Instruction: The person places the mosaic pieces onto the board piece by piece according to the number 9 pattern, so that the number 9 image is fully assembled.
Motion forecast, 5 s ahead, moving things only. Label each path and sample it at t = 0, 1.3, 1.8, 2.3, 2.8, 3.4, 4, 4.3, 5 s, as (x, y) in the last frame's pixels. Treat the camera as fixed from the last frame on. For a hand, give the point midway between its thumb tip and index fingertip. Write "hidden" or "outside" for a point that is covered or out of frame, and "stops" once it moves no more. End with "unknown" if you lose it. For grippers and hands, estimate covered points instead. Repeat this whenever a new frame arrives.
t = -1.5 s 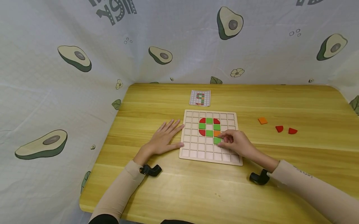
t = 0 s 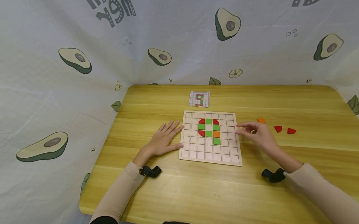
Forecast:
right hand: (244, 130) (284, 122) (286, 127) (287, 128) (287, 129) stops

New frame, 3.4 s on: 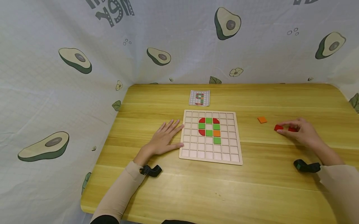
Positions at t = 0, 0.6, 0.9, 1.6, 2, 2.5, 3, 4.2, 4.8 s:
red quarter-circle tile: (279, 128) (278, 128) (278, 128) (278, 128) (277, 126) (265, 125) (249, 128) (221, 144) (218, 146)
right hand: (287, 128) (285, 129) (286, 129) (285, 129) (284, 128) (271, 128) (255, 130) (225, 146) (223, 149)

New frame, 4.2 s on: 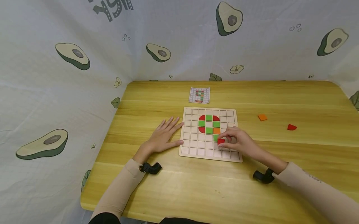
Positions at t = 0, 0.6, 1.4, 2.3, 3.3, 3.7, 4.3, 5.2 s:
right hand: (225, 144) (223, 147) (221, 147) (221, 147) (246, 125) (260, 117) (273, 115) (273, 116)

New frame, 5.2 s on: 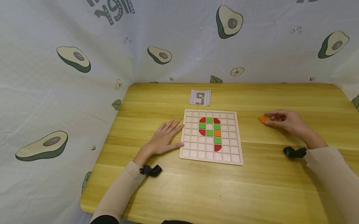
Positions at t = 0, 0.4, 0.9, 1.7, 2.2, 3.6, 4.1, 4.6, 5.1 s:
orange square tile: (263, 119) (263, 119) (263, 119) (263, 121) (263, 119) (260, 116) (255, 118) (249, 122) (243, 123)
right hand: (274, 118) (273, 120) (273, 120) (274, 121) (275, 120) (271, 118) (266, 119) (259, 124) (253, 125)

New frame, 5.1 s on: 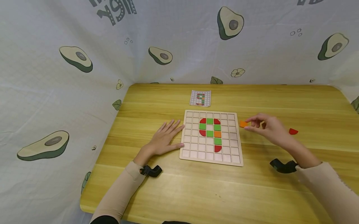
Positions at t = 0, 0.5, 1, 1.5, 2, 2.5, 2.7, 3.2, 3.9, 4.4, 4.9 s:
orange square tile: (243, 124) (233, 126) (222, 133) (217, 138) (213, 141) (211, 144) (210, 144) (211, 146) stops
right hand: (253, 126) (243, 128) (231, 135) (225, 140) (221, 144) (220, 146) (219, 147) (219, 148) stops

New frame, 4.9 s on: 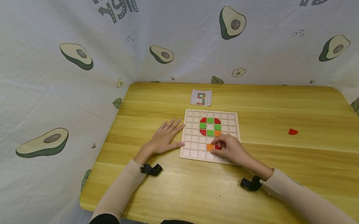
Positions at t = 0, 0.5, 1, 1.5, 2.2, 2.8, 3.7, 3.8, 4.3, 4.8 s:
right hand: (219, 150) (220, 148) (228, 141) (244, 131) (279, 123) (296, 124) (301, 132) (301, 133) stops

